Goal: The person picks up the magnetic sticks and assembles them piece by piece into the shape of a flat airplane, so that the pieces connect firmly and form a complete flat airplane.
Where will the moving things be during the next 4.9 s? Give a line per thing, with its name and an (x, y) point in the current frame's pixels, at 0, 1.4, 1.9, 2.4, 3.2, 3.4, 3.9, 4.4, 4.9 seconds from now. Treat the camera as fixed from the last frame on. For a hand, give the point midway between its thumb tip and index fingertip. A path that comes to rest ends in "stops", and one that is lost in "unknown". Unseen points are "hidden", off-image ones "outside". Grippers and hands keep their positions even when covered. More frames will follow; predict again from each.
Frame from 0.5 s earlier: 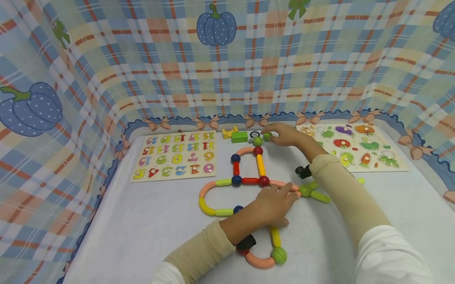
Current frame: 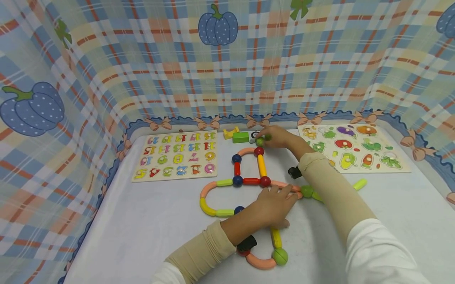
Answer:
green magnetic ball: (267, 137) (292, 156) (333, 182) (330, 179) stops
green magnetic ball: (260, 142) (286, 146) (293, 153) (293, 153) (293, 153) (296, 157) (334, 172) (338, 201) (338, 203)
right hand: (260, 142) (290, 158) (328, 181) (321, 184) (296, 156) (292, 159) (323, 175) (327, 204) (334, 194)

